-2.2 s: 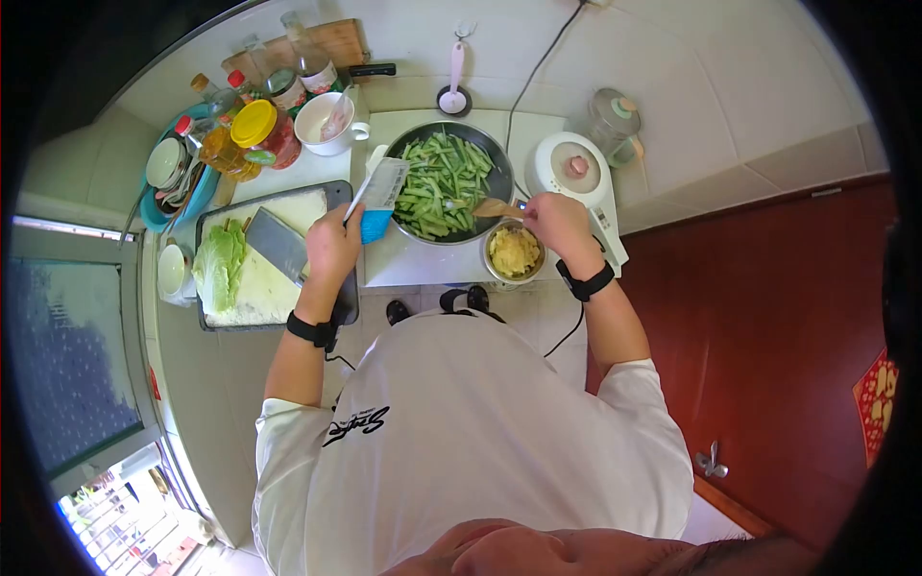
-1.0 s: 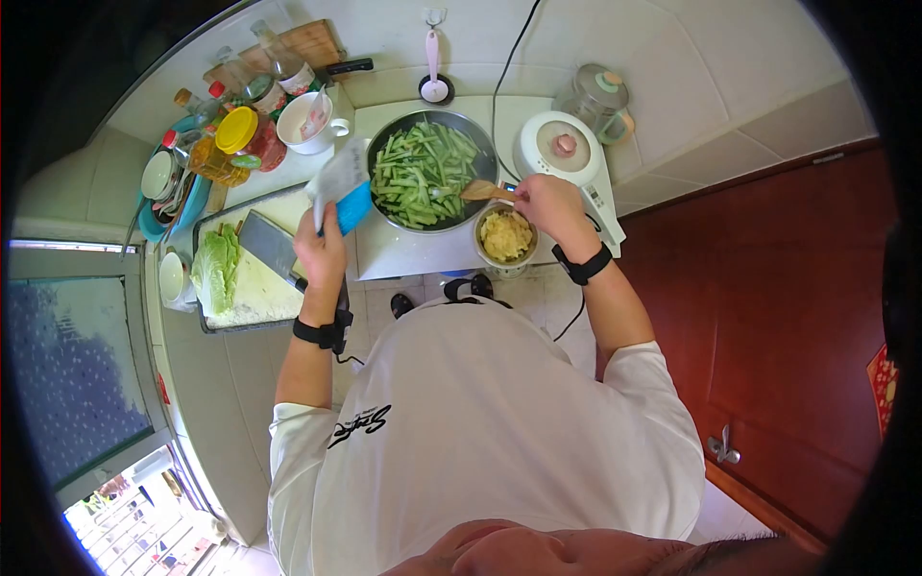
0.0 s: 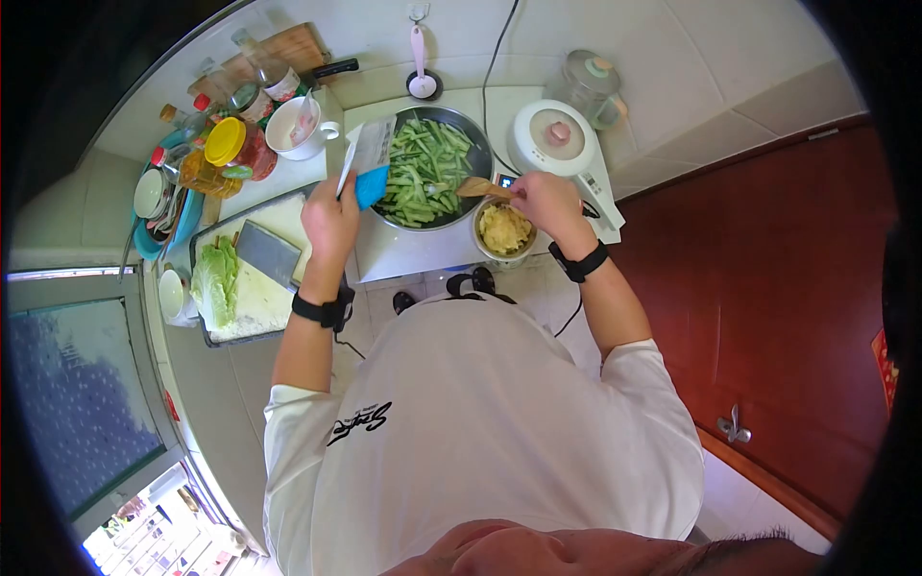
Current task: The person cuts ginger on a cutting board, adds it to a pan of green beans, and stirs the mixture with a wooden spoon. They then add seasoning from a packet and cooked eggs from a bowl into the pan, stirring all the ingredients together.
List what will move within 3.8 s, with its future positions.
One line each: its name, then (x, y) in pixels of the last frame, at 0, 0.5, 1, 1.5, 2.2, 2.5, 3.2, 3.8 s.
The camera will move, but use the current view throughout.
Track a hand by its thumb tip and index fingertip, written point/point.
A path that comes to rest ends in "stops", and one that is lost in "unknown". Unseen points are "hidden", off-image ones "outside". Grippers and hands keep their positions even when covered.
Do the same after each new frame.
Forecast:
blue and white seasoning bag: (370, 163) (394, 145) (271, 190) (262, 172) (258, 179) stops
clear seasoning packet with red print: (304, 122) (304, 122) (304, 122) (304, 122) (297, 113) (280, 155) (262, 240) (349, 185)
wooden spatula: (480, 187) (491, 186) (466, 172) (466, 164) (480, 151) (484, 155) (466, 161) (479, 170)
left hand: (354, 175)/(351, 181) (379, 159)/(376, 159) (263, 204)/(267, 199) (256, 189)/(241, 189) (279, 109)/(272, 113) (246, 162)/(247, 154) (283, 255)/(261, 250) (339, 199)/(336, 205)
right hand: (517, 203)/(518, 193) (528, 203)/(530, 197) (507, 187)/(508, 180) (506, 181)/(508, 171) (516, 164)/(518, 164) (519, 161)/(518, 162) (502, 167)/(501, 163) (517, 184)/(516, 179)

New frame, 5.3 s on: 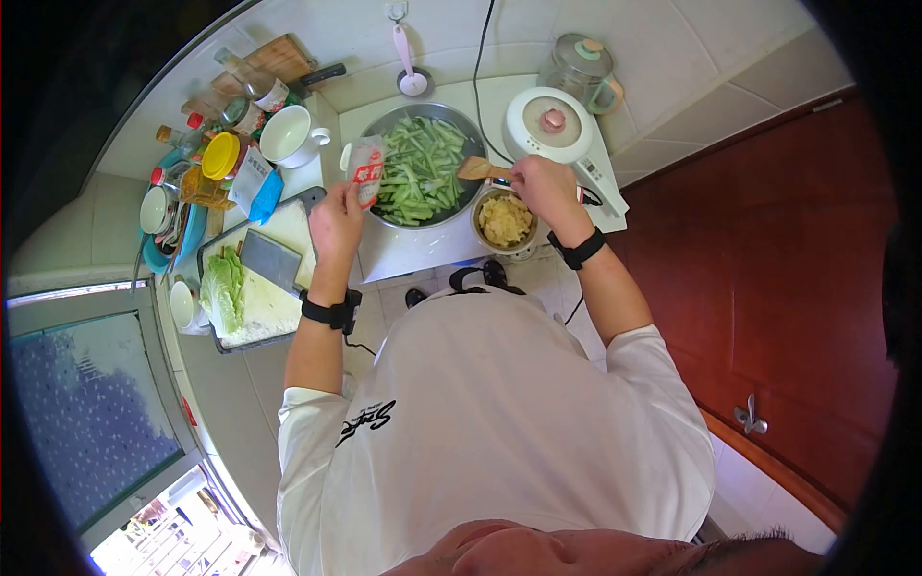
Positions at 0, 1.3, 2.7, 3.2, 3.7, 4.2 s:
clear seasoning packet with red print: (366, 170) (336, 139) (286, 128) stops
wooden spatula: (480, 170) (478, 163) (428, 161) (464, 168) (412, 137) (431, 156)
left hand: (353, 185)/(352, 189) (329, 155)/(335, 157) (283, 128)/(253, 121) (271, 251)/(254, 239) (253, 309)/(241, 305) (248, 292)/(239, 289)
right hand: (517, 184)/(516, 174) (518, 177)/(517, 171) (455, 162)/(457, 159) (494, 167)/(497, 163) (443, 148)/(447, 146) (461, 155)/(463, 152)

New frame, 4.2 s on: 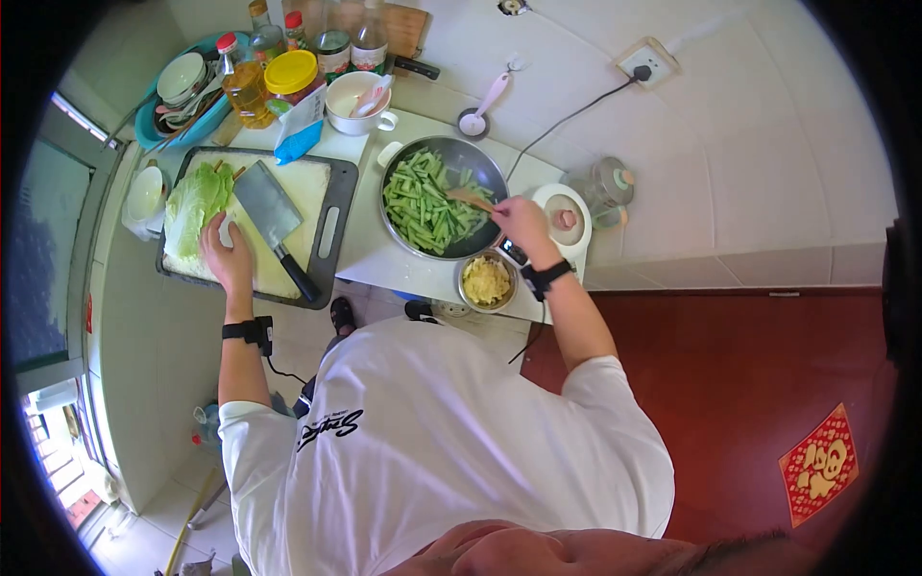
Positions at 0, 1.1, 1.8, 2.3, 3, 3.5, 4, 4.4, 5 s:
wooden spatula: (470, 199) (489, 246) (462, 196) (457, 192) (439, 215) (464, 211) (445, 185) (487, 230) (452, 203)
left hand: (230, 224)/(222, 215) (246, 220)/(237, 212) stops
right hand: (496, 213)/(497, 210) (520, 251)/(522, 245) (483, 213)/(485, 212) (481, 211)/(483, 209) (459, 228)/(464, 229) (496, 228)/(495, 225) (468, 203)/(472, 203) (511, 237)/(514, 237) (472, 219)/(476, 219)

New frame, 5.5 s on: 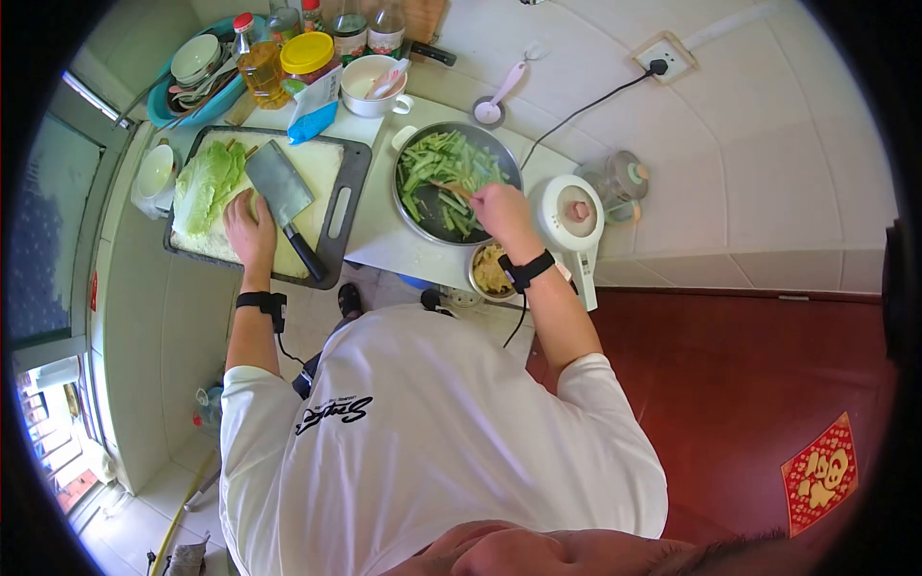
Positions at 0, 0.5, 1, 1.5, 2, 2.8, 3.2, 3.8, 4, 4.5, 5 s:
wooden spatula: (454, 189) (485, 208) (448, 164) (451, 220) (452, 189) (451, 184) (470, 197) (462, 169) (477, 196) (494, 184) (508, 185)
right hand: (473, 200)/(478, 204) (515, 222)/(516, 221) (470, 192)/(473, 192) (476, 228)/(480, 231) (477, 208)/(481, 212) (475, 200)/(477, 202) (502, 214)/(504, 213) (481, 192)/(485, 196) (504, 213)/(509, 215) (529, 192)/(529, 191) (541, 183)/(538, 179)

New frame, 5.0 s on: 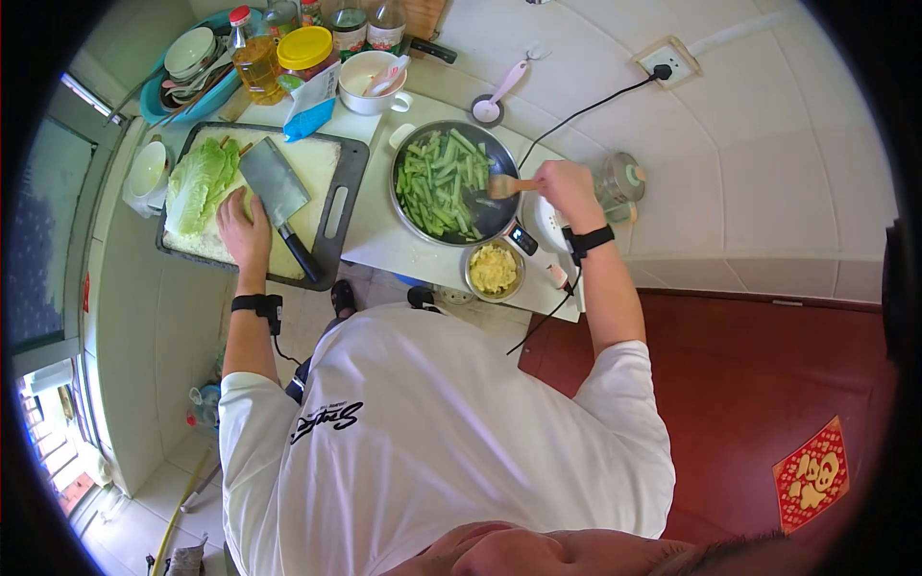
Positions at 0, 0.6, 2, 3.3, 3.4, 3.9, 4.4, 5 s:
wooden spatula: (507, 186) (490, 228) (478, 163) (451, 218) (459, 201) (487, 218) (464, 173) (447, 201)
right hand: (540, 185)/(537, 181) (520, 223)/(520, 215) (495, 186)/(499, 186) (463, 230)/(470, 229) (469, 213)/(475, 212) (503, 231)/(510, 229) (475, 194)/(481, 193) (464, 210)/(471, 213)

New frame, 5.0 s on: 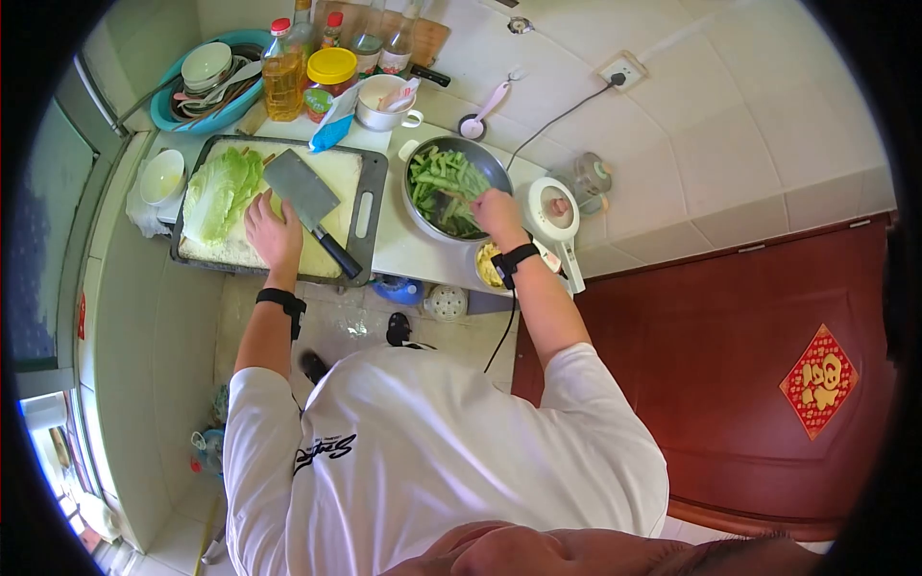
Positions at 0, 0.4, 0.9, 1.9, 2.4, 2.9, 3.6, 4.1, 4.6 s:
wooden spatula: (460, 200) (468, 196) (461, 191) (482, 176) (489, 217) (476, 198) (467, 190) (451, 208) (468, 195)
right hand: (475, 207)/(480, 209) (484, 206)/(488, 207) (476, 202)/(479, 201) (490, 190)/(494, 189) (504, 227)/(507, 224) (496, 211)/(498, 213) (477, 195)/(481, 194) (467, 222)/(472, 220) (483, 200)/(486, 199)

